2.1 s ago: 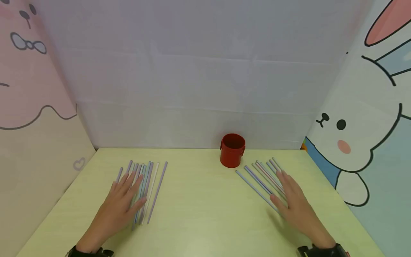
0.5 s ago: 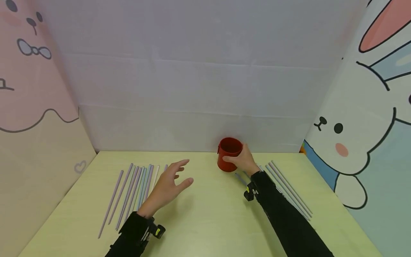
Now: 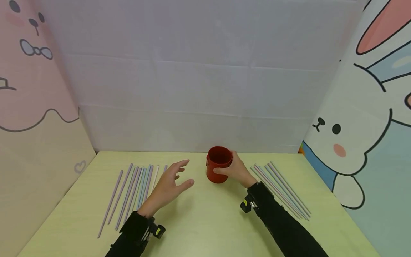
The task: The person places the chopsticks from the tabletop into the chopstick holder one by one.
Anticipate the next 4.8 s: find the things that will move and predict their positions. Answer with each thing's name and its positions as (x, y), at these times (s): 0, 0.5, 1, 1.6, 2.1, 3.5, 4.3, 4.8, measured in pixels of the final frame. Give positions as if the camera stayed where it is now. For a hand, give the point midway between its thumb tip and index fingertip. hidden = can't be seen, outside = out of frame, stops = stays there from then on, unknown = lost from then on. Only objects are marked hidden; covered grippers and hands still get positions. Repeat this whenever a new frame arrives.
red bucket-shaped holder: (218, 165) (208, 179) (203, 189) stops
light blue chopstick: (259, 197) (259, 197) (259, 197) (259, 197) hidden (259, 198) (249, 179) (232, 160)
left hand: (190, 171) (193, 174) (197, 179) unknown
right hand: (219, 161) (208, 175) (203, 184) (201, 186) (223, 179) (250, 187) (244, 173) (232, 150)

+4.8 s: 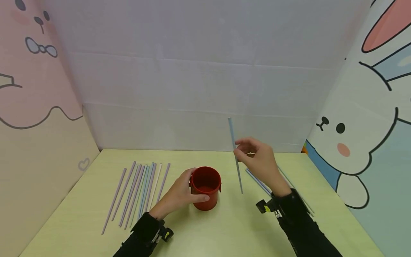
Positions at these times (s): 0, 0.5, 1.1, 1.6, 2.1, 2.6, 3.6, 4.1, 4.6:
light blue chopstick: (236, 158) (227, 143) (211, 162) (209, 166) (207, 168) (201, 167) stops
right hand: (235, 148) (229, 138) (213, 157) (209, 162) (207, 165) (220, 158) (253, 176) (255, 182) (252, 183)

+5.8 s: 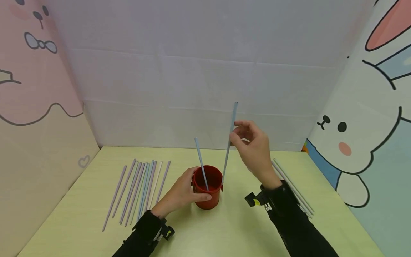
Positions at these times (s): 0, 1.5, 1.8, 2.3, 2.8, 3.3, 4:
light blue chopstick: (229, 146) (212, 165) (209, 165) (203, 165) stops
right hand: (231, 130) (212, 157) (213, 157) (234, 152) (256, 167) (259, 178) (257, 179)

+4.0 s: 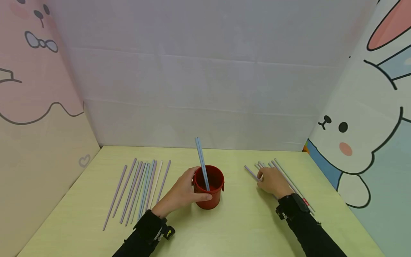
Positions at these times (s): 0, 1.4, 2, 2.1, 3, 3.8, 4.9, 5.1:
purple chopstick: (268, 189) (215, 157) (213, 164) (213, 164) (205, 165) stops
right hand: (258, 179) (216, 149) (213, 159) (213, 159) (232, 153) (261, 166) (263, 177) (262, 178)

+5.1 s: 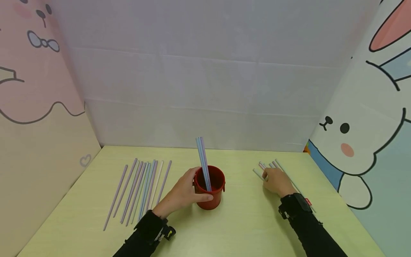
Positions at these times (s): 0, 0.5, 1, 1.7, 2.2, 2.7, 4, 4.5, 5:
pale green chopstick: (275, 191) (256, 174) (235, 150) (220, 158) (217, 163) (214, 164) (207, 164) stops
right hand: (263, 179) (248, 161) (237, 135) (221, 145) (217, 153) (215, 156) (265, 170) (266, 176) (267, 177)

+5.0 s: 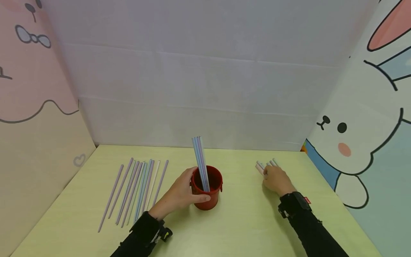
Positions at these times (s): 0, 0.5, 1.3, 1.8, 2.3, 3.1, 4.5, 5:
pink chopstick: (278, 190) (263, 182) (230, 146) (219, 154) (214, 161) (206, 165) stops
right hand: (264, 177) (254, 171) (231, 130) (220, 139) (214, 150) (216, 155) (266, 173) (266, 176)

